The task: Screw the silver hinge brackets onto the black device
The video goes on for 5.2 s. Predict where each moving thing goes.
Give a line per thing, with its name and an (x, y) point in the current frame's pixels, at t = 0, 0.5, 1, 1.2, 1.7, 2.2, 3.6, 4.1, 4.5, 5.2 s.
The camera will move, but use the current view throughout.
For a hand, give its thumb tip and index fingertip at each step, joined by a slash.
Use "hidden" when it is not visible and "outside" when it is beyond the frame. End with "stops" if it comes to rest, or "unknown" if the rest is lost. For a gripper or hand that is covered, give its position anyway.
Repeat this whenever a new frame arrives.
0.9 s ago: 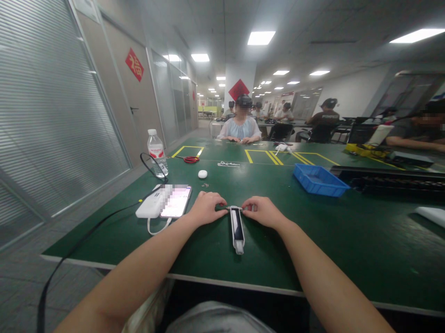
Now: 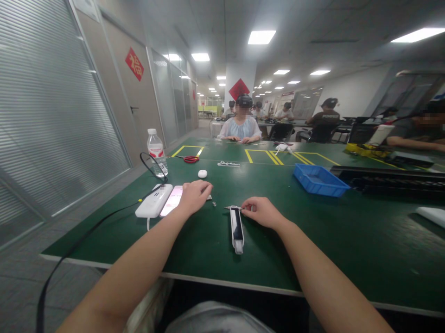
silver hinge bracket: hidden hidden (205, 195) (206, 193) (213, 194) (214, 197) (220, 209) (221, 210) (221, 210) (223, 213)
left hand: (210, 187)/(213, 189) (208, 195)/(208, 193) (205, 199)/(205, 194) (206, 196)/(206, 192) (214, 192)/(214, 192) (215, 199)/(217, 197) (218, 208)/(227, 201) (217, 208)/(228, 202) (217, 207)/(229, 202) (219, 208)/(230, 207)

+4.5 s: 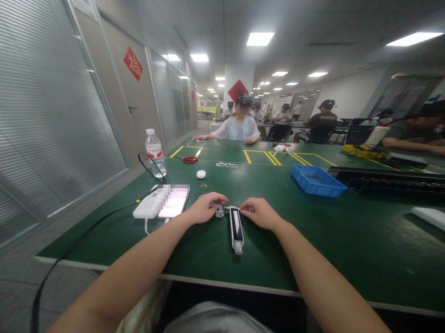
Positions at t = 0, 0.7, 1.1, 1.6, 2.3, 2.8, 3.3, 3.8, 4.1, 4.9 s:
left hand: (215, 208)/(227, 203) (217, 208)/(229, 207) (217, 209)/(229, 208) (218, 208)/(228, 206) (223, 215)/(228, 209) (223, 214)/(229, 208) (223, 214)/(229, 206) (209, 203)/(217, 196) (202, 201)/(210, 195) (204, 200)/(206, 185)

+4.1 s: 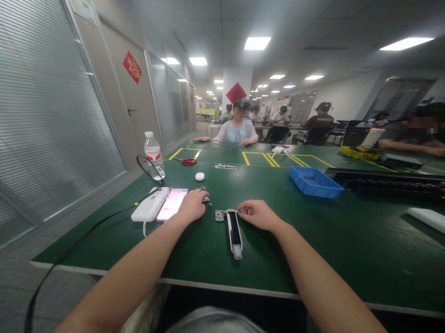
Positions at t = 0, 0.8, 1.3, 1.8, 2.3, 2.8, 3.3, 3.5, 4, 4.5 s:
silver hinge bracket: (207, 201) (207, 200) (208, 198) (222, 195) (235, 203) (246, 210) (246, 213) (246, 213) (245, 214) (242, 214)
left hand: (200, 204)/(209, 197) (203, 202)/(205, 188) (204, 200)/(209, 196) (222, 199)/(222, 190) (234, 211)/(232, 201) (220, 214)/(222, 211) stops
right hand: (242, 216)/(238, 213) (242, 216)/(238, 213) (244, 215)/(238, 213) (246, 209)/(239, 206) (237, 202)/(235, 198) (250, 210)/(250, 202) (251, 213)/(250, 204) (250, 213)/(250, 205) (249, 213)/(249, 206) (245, 212)/(247, 207)

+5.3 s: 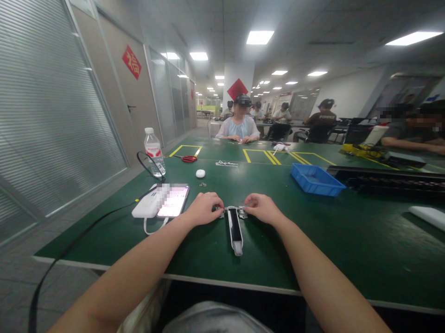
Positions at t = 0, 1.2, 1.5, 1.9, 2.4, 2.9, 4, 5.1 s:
small silver fastener: hidden hidden (212, 202) (221, 205) stops
left hand: (222, 210)/(223, 211) (211, 204)/(213, 204) (214, 203)/(215, 203) (220, 210)/(220, 207) (222, 210)/(222, 209) stops

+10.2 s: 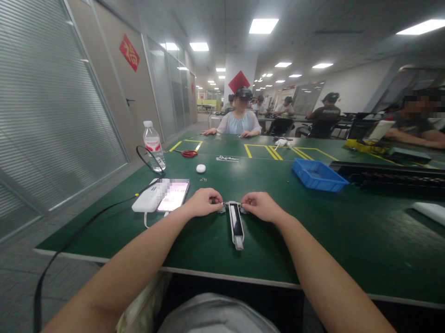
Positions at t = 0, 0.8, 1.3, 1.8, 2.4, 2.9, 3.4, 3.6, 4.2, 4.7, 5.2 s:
small silver fastener: hidden hidden hidden hidden hidden (215, 194) (233, 197) stops
left hand: (223, 206)/(221, 205) (223, 205)/(221, 205) (222, 204)/(222, 204) (222, 206)/(222, 205) (209, 197)/(213, 193) (214, 196)/(217, 195) (233, 200)/(230, 197) (235, 201)/(231, 198) stops
right hand: (244, 206)/(242, 207) (244, 206)/(242, 208) (244, 206)/(242, 208) (244, 206)/(242, 208) (245, 206)/(242, 207) (245, 201)/(242, 201) (236, 200)/(233, 196) (236, 201)/(233, 198) (235, 203)/(232, 200) stops

